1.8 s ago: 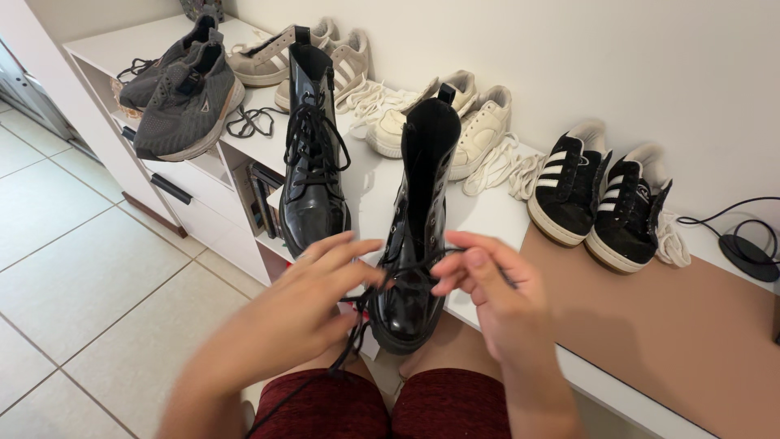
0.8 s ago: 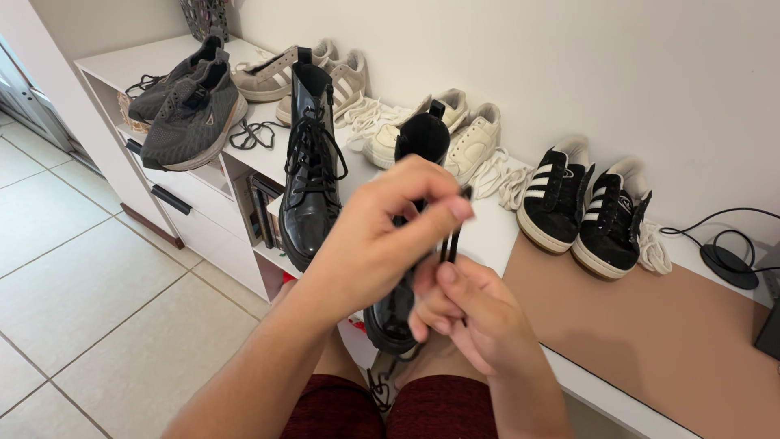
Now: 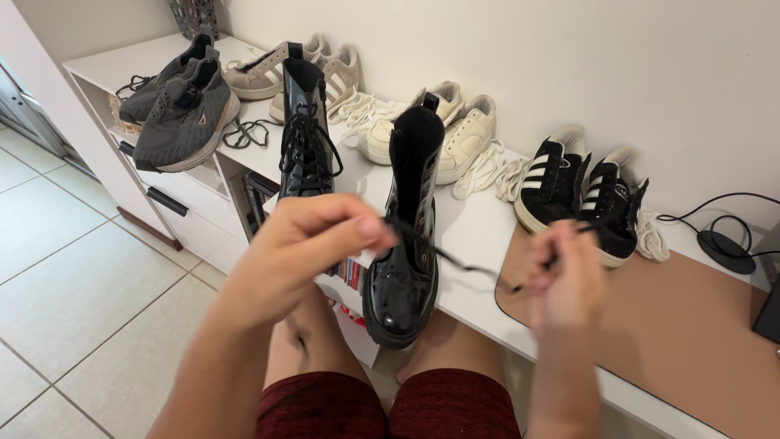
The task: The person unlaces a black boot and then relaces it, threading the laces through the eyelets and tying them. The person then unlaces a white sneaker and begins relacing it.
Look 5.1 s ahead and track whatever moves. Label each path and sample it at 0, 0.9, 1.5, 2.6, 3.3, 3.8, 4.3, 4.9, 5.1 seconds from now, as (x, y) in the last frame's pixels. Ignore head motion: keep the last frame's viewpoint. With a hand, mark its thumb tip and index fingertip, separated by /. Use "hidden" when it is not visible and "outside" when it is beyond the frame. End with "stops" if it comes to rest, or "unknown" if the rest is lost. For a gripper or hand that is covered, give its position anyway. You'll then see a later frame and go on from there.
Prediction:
black patent boot: (407, 229) (407, 229) (407, 229) (407, 229) (407, 229) (334, 249) (85, 363) (85, 370) (92, 376)
black bootlace: (457, 263) (515, 277) (432, 270) (467, 229) (485, 243) (444, 252) (219, 320) (192, 337) (198, 353)
left hand: (373, 232)/(388, 245) (461, 322)/(469, 283) (446, 230)/(446, 233) (423, 251)/(428, 242) (415, 213)/(365, 161) (338, 233)/(317, 254) (83, 330)/(86, 336) (89, 366)/(77, 360) (94, 374)/(82, 370)
right hand: (569, 226)/(556, 237) (571, 223)/(540, 222) (409, 291)/(400, 276) (440, 280)/(439, 206) (479, 243)/(467, 224) (431, 258)/(419, 237) (203, 326)/(192, 316) (182, 358)/(182, 341) (184, 370)/(182, 348)

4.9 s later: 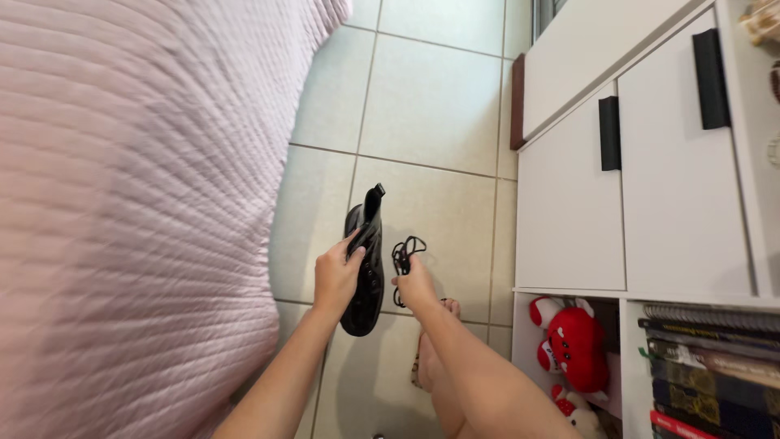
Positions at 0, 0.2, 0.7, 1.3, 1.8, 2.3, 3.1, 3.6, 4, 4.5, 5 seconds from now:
black patent boot: (366, 266) (360, 264) (350, 248) (355, 274) hidden hidden hidden hidden hidden hidden hidden
black bootlace: (406, 262) (396, 264) (369, 229) outside stops
left hand: (361, 251)/(355, 233) (355, 255)/(347, 238) (347, 249)/(341, 236) (361, 305)/(337, 288) outside unknown
right hand: (395, 283)/(403, 266) (387, 292)/(396, 268) (372, 279)/(382, 255) (396, 294)/(386, 295) outside unknown

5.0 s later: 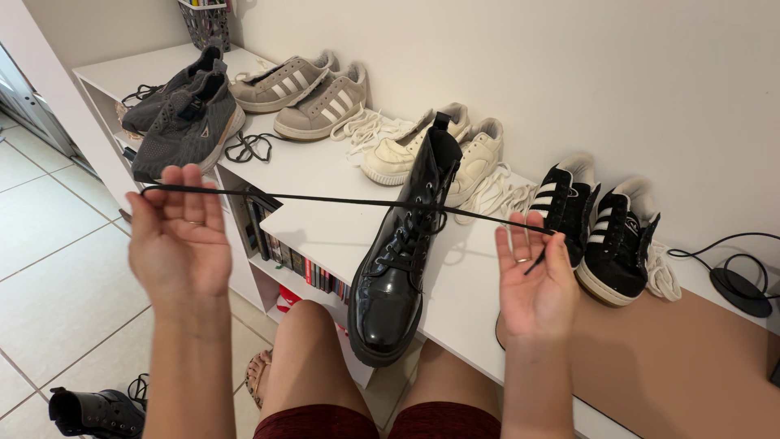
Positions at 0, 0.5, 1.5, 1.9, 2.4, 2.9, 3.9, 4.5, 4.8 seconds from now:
black bootlace: (412, 210) (408, 226) (423, 217) (422, 224) (416, 239) (417, 225) (427, 231) (424, 224) (421, 233)
left hand: (123, 198)/(151, 197) (355, 202)/(347, 180) (420, 201)/(418, 209) (403, 198)/(407, 203) (389, 193)/(389, 183) (375, 224)/(369, 225) (425, 211)/(413, 176) (396, 194)/(389, 198) (405, 201)/(390, 211)
right hand: (560, 238)/(542, 228) (483, 231)/(470, 227) (440, 208)/(437, 209) (465, 213)/(465, 213) (457, 234)/(457, 223) (485, 238)/(475, 237) (451, 193)/(452, 190) (441, 180)/(439, 184) (448, 182)/(452, 159)

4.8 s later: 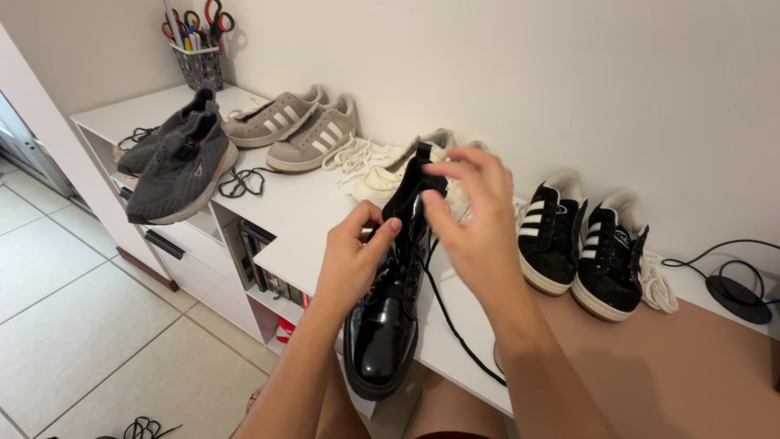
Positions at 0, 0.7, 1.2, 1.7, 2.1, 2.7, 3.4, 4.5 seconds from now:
black bootlace: (412, 254) (417, 238) (421, 251) (421, 251) (421, 251) (399, 253) (387, 251) (390, 245)
left hand: (394, 224)/(381, 234) (391, 216)/(378, 229) (390, 217)/(381, 226) (405, 219)/(415, 190) (407, 232)/(411, 184) (390, 226)/(390, 231) (354, 217)/(366, 223) (331, 209)/(351, 219)
right hand: (432, 204)/(435, 183) (460, 181)/(464, 141) (432, 185)/(433, 184) (473, 199)/(467, 163) (452, 193)/(442, 184) (430, 201)/(421, 195) (425, 201)/(411, 195) (428, 204)/(414, 199)

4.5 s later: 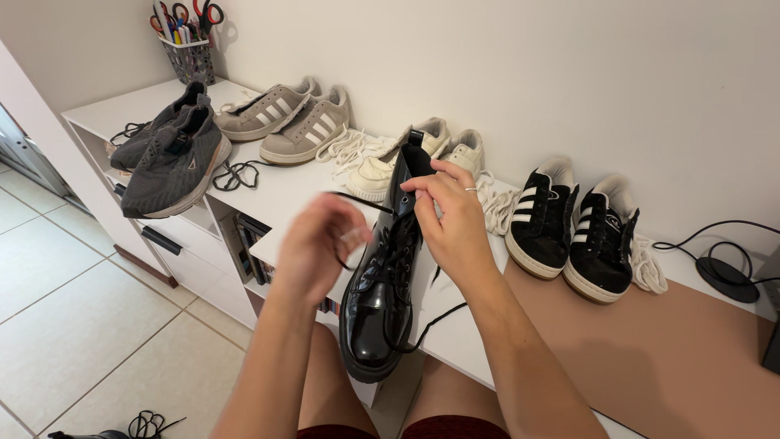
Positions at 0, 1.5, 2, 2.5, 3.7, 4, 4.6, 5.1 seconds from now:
black bootlace: (380, 232) (404, 242) (403, 261) (413, 247) (402, 255) (406, 254) (390, 256) (387, 254)
left hand: (323, 199)/(343, 208) (399, 192)/(395, 185) (406, 190)/(400, 194) (409, 187)/(392, 211) (411, 189)/(394, 211) (381, 192)/(388, 176) (387, 233)/(384, 245) (385, 223)/(384, 239)
right hand: (420, 191)/(406, 187) (423, 227)/(416, 233) (440, 242)/(431, 248) (450, 227)/(452, 227) (401, 244)/(416, 236) (412, 251)/(417, 249) (400, 185)/(391, 180) (404, 183)/(396, 182)

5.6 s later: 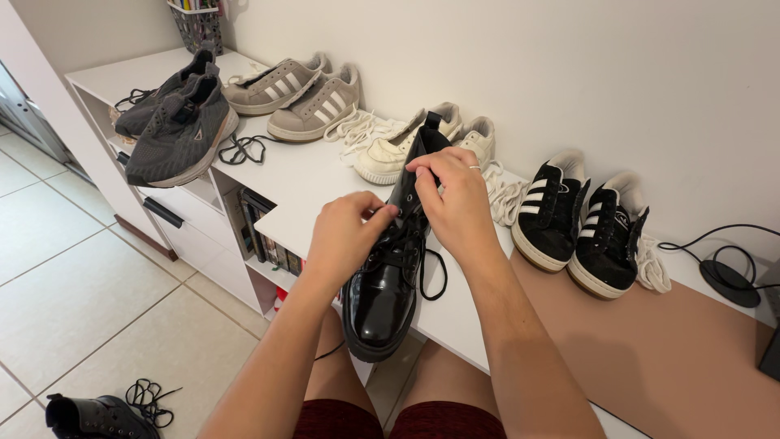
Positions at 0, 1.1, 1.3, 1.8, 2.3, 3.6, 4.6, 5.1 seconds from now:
black bootlace: (400, 237) (397, 233) (398, 233) (354, 242) (400, 241) (401, 237) (419, 260) (427, 239)
left hand: (390, 211)/(382, 212) (384, 203)/(388, 191) (386, 215)/(384, 215) (295, 174)/(298, 177) (399, 193)/(389, 190) (387, 197)/(379, 201) stops
right hand: (421, 171)/(410, 170) (411, 170)/(407, 167) (413, 172)/(409, 167) (414, 164)/(408, 160) (412, 212)/(423, 225) (425, 215)/(430, 220) (443, 292)/(446, 297) (466, 257)/(472, 255)

